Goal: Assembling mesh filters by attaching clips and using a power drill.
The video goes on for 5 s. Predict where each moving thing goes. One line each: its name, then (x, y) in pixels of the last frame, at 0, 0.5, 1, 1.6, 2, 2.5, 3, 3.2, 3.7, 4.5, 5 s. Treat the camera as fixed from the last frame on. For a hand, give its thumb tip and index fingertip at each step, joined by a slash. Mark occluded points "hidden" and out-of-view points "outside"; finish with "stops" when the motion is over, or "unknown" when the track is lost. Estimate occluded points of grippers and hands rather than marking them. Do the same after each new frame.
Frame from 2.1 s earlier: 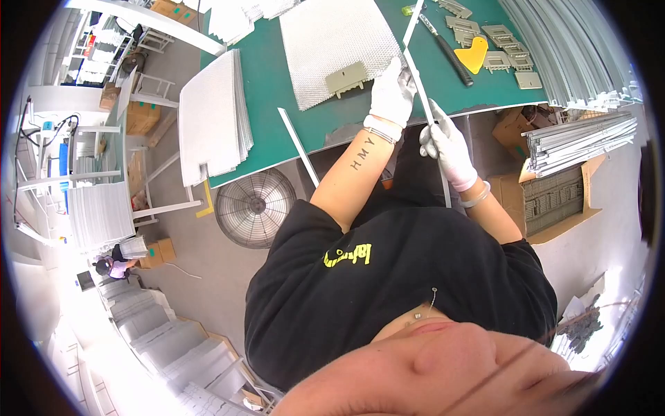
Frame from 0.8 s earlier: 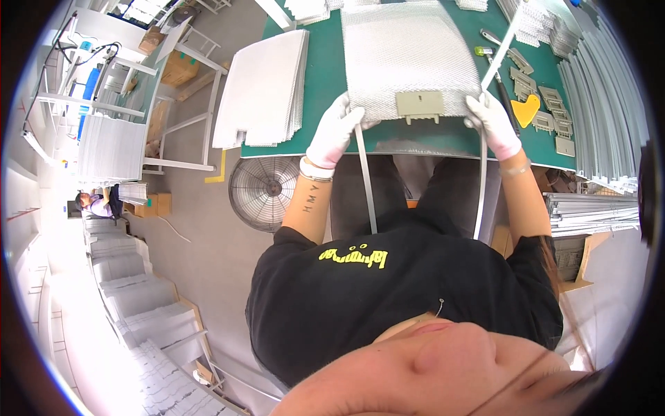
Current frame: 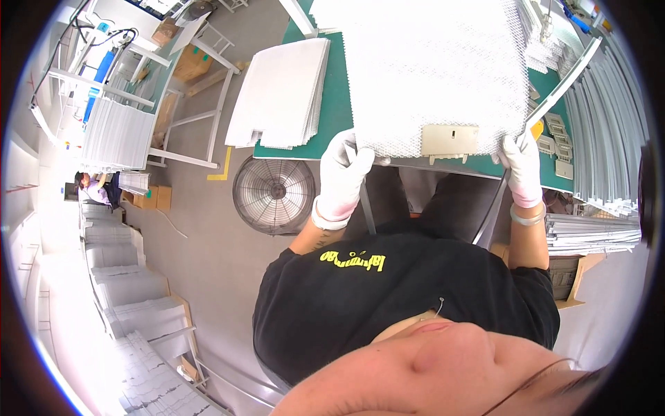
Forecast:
silver mesh sheet with beige clip: (434, 71) (421, 59) outside (429, 14) (428, 14) (432, 18) (430, 23) (435, 21) (438, 21) (413, 28) (420, 39)
bendable aluminium frame strip: (488, 216) (447, 231) (429, 146) (427, 140) (429, 141) (427, 137) (426, 136) (425, 134) stops
left hand: (368, 146)/(363, 122) (350, 155)/(340, 121) (359, 73)/(360, 64) (370, 69)/(368, 64) (351, 61)/(345, 69) (361, 69)/(363, 55) (353, 66)/(343, 68) (349, 62)/(333, 65) (354, 53)/(346, 56) (352, 69)/(338, 77) (352, 63)/(342, 79)
right hand: (505, 132)/(501, 121) (500, 139)/(501, 124) (505, 67)/(514, 72) (513, 66)/(525, 79) (510, 63)/(523, 78) (515, 67)/(525, 78) (516, 67)/(526, 77) (516, 67)/(527, 79) (518, 66)/(525, 64) (509, 69)/(513, 72) (509, 63)/(524, 84)

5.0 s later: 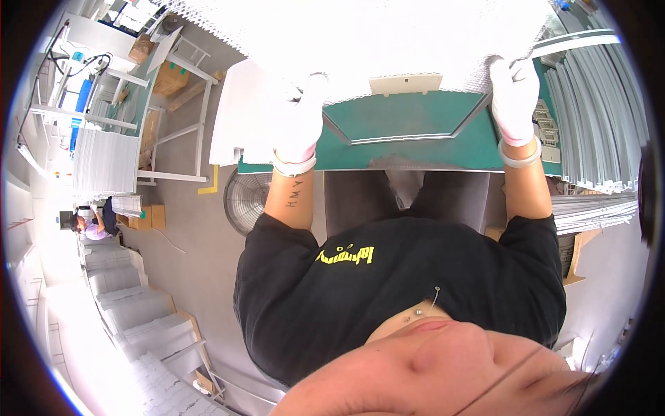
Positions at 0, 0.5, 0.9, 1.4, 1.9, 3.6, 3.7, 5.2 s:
silver mesh sheet with beige clip: (390, 40) (391, 49) (393, 55) (391, 68) (393, 69) (399, 72) (402, 70) (418, 104)
bendable aluminium frame strip: (403, 138) (400, 137) (402, 133) (403, 131) (403, 134) (399, 131) (402, 128) (413, 116)
left hand: (320, 78)/(311, 96) (324, 86)/(323, 88) (313, 71)/(303, 90) (337, 110)/(335, 120) (347, 114)/(341, 99) (301, 68)/(293, 57) (302, 66)/(294, 55) (306, 110)/(321, 101)
right hand: (485, 57)/(502, 78) (485, 74)/(483, 64) (495, 48)/(503, 62) (478, 91)/(475, 75) (465, 91)/(462, 72) (512, 65)/(515, 40) (512, 66)/(515, 41) (517, 86)/(510, 81)

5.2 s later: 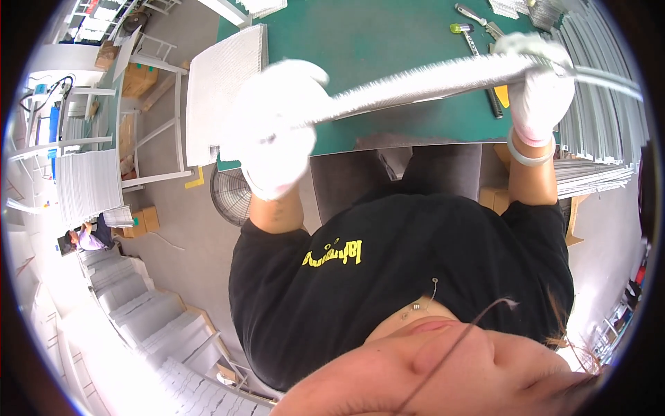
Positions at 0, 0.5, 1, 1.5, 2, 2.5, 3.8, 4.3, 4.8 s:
silver mesh sheet with beige clip: (410, 87) (421, 191) (413, 193) (395, 124) (414, 184) (415, 186) (410, 74) (389, 45) (381, 58)
bendable aluminium frame strip: (405, 103) (395, 98) (389, 102) (378, 84) (390, 95) (394, 96) (410, 82) (390, 88) (383, 98)
left hand: (271, 115)/(289, 97) (352, 153)/(365, 123) (333, 136)/(346, 115) (307, 191)/(299, 172) (350, 160)/(363, 134) (354, 115)/(363, 98) (290, 124)/(280, 107) (271, 46)/(251, 38) (252, 51)/(219, 42)
right hand: (526, 62)/(516, 54) (515, 242)/(526, 215) (514, 237)/(527, 216) (545, 138)/(530, 120) (520, 229)/(529, 205) (517, 231)/(527, 208) (534, 68)/(518, 86) (539, 214)/(535, 171) (437, 246)/(437, 199)

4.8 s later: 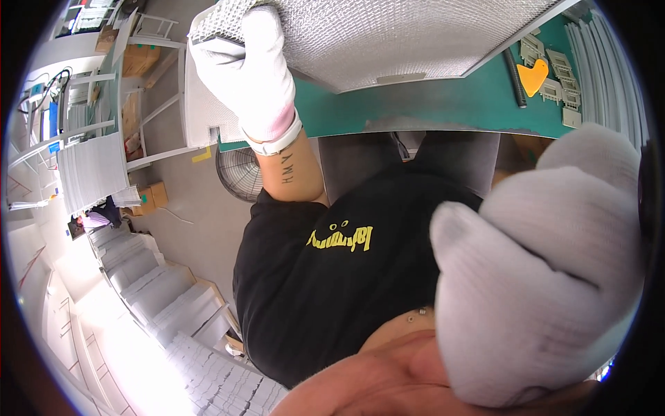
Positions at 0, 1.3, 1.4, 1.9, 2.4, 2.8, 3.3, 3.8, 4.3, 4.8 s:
silver mesh sheet with beige clip: (400, 36) (402, 49) (399, 50) (399, 19) (410, 30) (400, 52) (372, 35) (377, 25) (371, 26) (365, 24)
bendable aluminium frame strip: (401, 83) (400, 71) (391, 71) (397, 85) (406, 93) (402, 109) (383, 110) (384, 103) (379, 103) (375, 107)
left hand: (242, 30)/(206, 22) (259, 79)/(253, 49) (262, 90)/(259, 49) (265, 36)/(253, 21) (276, 39)/(268, 26) (293, 35)/(267, 6) (280, 12)/(216, 13) (268, 7)/outside (253, 5)/outside (220, 7)/outside
right hand: (449, 290)/(459, 245) (574, 58)/(559, 24) (576, 63)/(560, 26) unknown

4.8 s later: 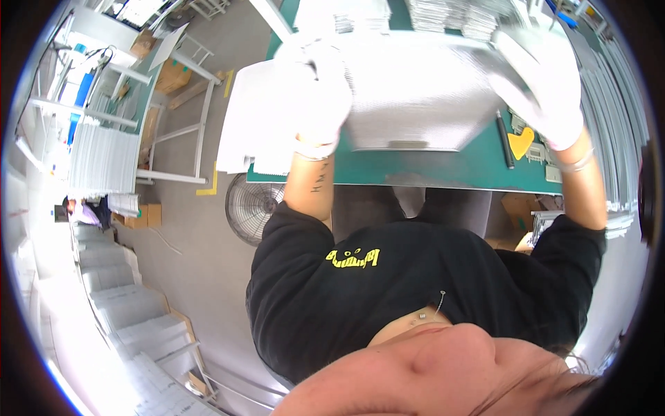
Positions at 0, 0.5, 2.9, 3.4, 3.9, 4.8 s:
silver mesh sheet with beige clip: (410, 92) (384, 83) (394, 79) (393, 79) (396, 77) (387, 80)
bendable aluminium frame strip: (408, 149) (393, 63) (394, 79) (393, 79) (396, 77) (387, 80)
green-headed mallet with black handle: (502, 130) (508, 104) (504, 141) stops
power drill with white screw feeder: hidden hidden hidden hidden (500, 47) (576, 96)
left hand: (317, 50)/(308, 33) (494, 119)/(522, 108) (509, 105)/(493, 101) (507, 101)/(498, 97) (504, 98)/(503, 88) (494, 100)/(491, 96)
right hand: (508, 76)/(496, 49) (515, 131)/(518, 112) unknown

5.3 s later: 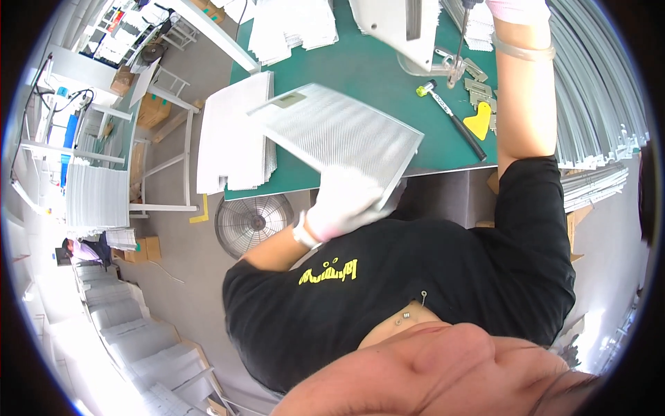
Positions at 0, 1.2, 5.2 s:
silver mesh sheet with beige clip: (338, 135) (408, 188) hidden
bendable aluminium frame strip: (338, 135) (408, 183) hidden
power drill with white screw feeder: (426, 26) (384, 77) hidden
notched silver mesh sheet: (231, 133) (231, 133) (216, 140)
left hand: (383, 210)/(372, 205) (391, 172)/(383, 157) (235, 197)/(208, 189)

